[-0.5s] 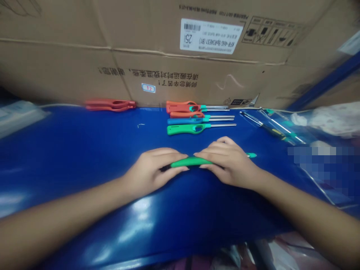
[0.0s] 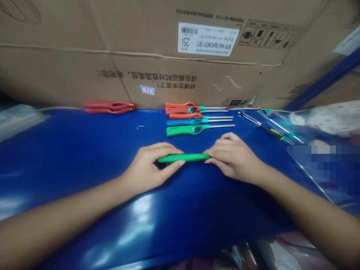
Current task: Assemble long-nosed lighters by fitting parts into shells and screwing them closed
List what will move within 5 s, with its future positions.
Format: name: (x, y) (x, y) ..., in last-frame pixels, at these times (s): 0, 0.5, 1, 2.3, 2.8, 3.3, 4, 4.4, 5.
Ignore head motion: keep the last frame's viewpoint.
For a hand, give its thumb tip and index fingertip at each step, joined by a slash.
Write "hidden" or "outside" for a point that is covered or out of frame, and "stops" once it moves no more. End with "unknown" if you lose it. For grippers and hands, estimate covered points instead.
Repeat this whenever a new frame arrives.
green long-nosed lighter: (197, 157) (197, 159) (196, 158) (195, 145) (186, 137) (196, 146) (196, 148) (196, 152) (198, 152)
left hand: (183, 163)/(185, 156) (183, 168)/(187, 158) (184, 167)/(186, 158) (178, 155)/(180, 148) (174, 147)/(172, 140) (179, 155)/(182, 146) (181, 157)/(183, 148) (181, 161)/(183, 154) (180, 162)/(191, 150)
right hand: (207, 160)/(204, 158) (208, 159)/(210, 160) (205, 158)/(201, 156) (211, 149)/(205, 132) (230, 127)/(228, 121) (214, 145)/(210, 146) (211, 148)/(208, 148) (211, 155)/(208, 152) (210, 151)/(210, 149)

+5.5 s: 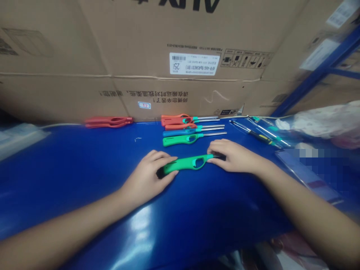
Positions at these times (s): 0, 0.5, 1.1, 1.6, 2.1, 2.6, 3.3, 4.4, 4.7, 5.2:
green long-nosed lighter: (196, 162) (196, 163) (199, 164) (200, 166) (191, 169) (190, 172) (204, 175) stops
black and yellow screwdriver: (259, 136) (259, 136) (259, 136) (264, 135) (168, 150) (146, 144) hidden (201, 151) (202, 151) (203, 153)
left hand: (177, 171)/(180, 161) (177, 172)/(179, 161) (177, 171)/(180, 161) (176, 172)/(182, 162) (181, 182)/(185, 168) (181, 184)/(186, 170) (182, 190)/(191, 177) (177, 168)/(178, 158) (180, 171)/(182, 169) (180, 174)/(183, 172)
right hand: (209, 161)/(210, 159) (208, 159)/(211, 159) (253, 136)/(255, 131) (259, 139)/(259, 135) (185, 151)/(184, 148) (155, 147)/(153, 145) (213, 126)/(215, 135) (213, 136)/(217, 143) (214, 135)/(218, 144) (214, 139)/(216, 146)

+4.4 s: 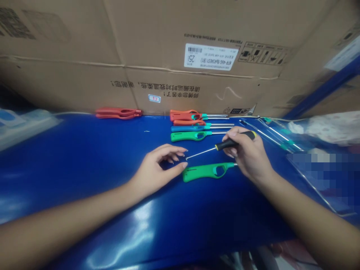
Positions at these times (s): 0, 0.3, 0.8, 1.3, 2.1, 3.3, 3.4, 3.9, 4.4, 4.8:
black and yellow screwdriver: (223, 146) (222, 146) (221, 149) (221, 149) (219, 154) hidden hidden hidden hidden hidden
left hand: (186, 164)/(187, 153) (189, 166)/(191, 165) (189, 169)/(192, 167) (189, 170)/(192, 168) (189, 171)/(192, 171) (190, 184)/(200, 168) (190, 184)/(200, 170) stops
right hand: (226, 133)/(229, 141) (228, 132)/(230, 142) (227, 136)/(228, 144) (230, 135)/(230, 142) (226, 140)/(227, 146) (217, 159)/(232, 127) (216, 162)/(231, 131) (213, 168)/(230, 137) (211, 169)/(227, 142) (212, 166)/(226, 136)

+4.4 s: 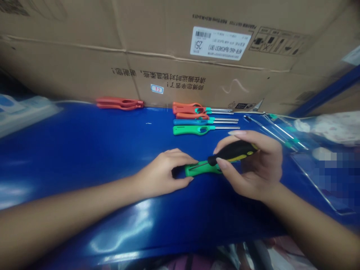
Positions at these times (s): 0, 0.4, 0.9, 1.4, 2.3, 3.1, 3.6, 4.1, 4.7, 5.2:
black and yellow screwdriver: (224, 154) (223, 154) (215, 146) (207, 141) (212, 153) (209, 147) (207, 149) (213, 151) (214, 144) (216, 148)
right hand: (215, 163)/(236, 135) (216, 160)/(237, 127) (214, 157)/(220, 114) (199, 150)/(197, 117) (218, 156)/(209, 123) (216, 151)/(207, 115) (208, 152)/(203, 119) (206, 155)/(202, 127) (222, 143)/(208, 113) (218, 149)/(208, 125)

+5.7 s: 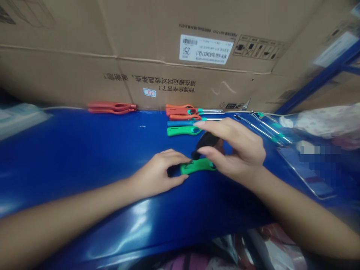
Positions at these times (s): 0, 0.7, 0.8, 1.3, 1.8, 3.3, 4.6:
green long-nosed lighter: (207, 164) (196, 167) (206, 164) (203, 165) (205, 165) (206, 164) (201, 164)
right hand: (202, 149)/(195, 126) (199, 160)/(191, 142) (206, 153)/(191, 134) (212, 153)/(188, 135) (201, 154)/(191, 129) (205, 154)/(195, 133) (206, 147)/(190, 124)

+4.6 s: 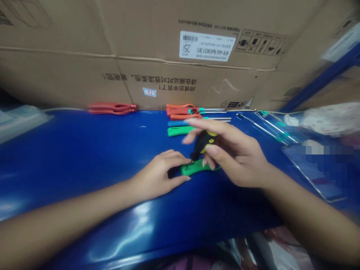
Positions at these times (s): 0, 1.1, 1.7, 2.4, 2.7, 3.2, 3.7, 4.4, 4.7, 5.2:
green long-nosed lighter: (202, 166) (200, 165) (201, 166) (204, 164) (201, 167) (201, 166) (208, 166) (202, 161) (207, 152) (194, 107)
black and yellow screwdriver: (200, 146) (199, 149) (203, 149) (198, 150) (196, 152) (199, 149) (194, 155) (262, 108) (253, 120) (244, 130)
left hand: (190, 178)/(195, 165) (192, 179)/(195, 166) (192, 178)/(196, 164) (192, 177)/(194, 169) (192, 177)/(193, 169) (191, 178)/(195, 167) (192, 176)/(194, 170) (180, 170)/(183, 161) (183, 158)/(185, 149) (174, 113)/(175, 108)
right hand: (207, 150)/(190, 126) (206, 155)/(184, 134) (199, 151)/(193, 140) (206, 150)/(184, 132) (196, 154)/(184, 146) (195, 150)/(189, 141) (200, 163)/(177, 144) (257, 109)/(252, 105) (249, 122)/(244, 120) (249, 137)/(240, 136)

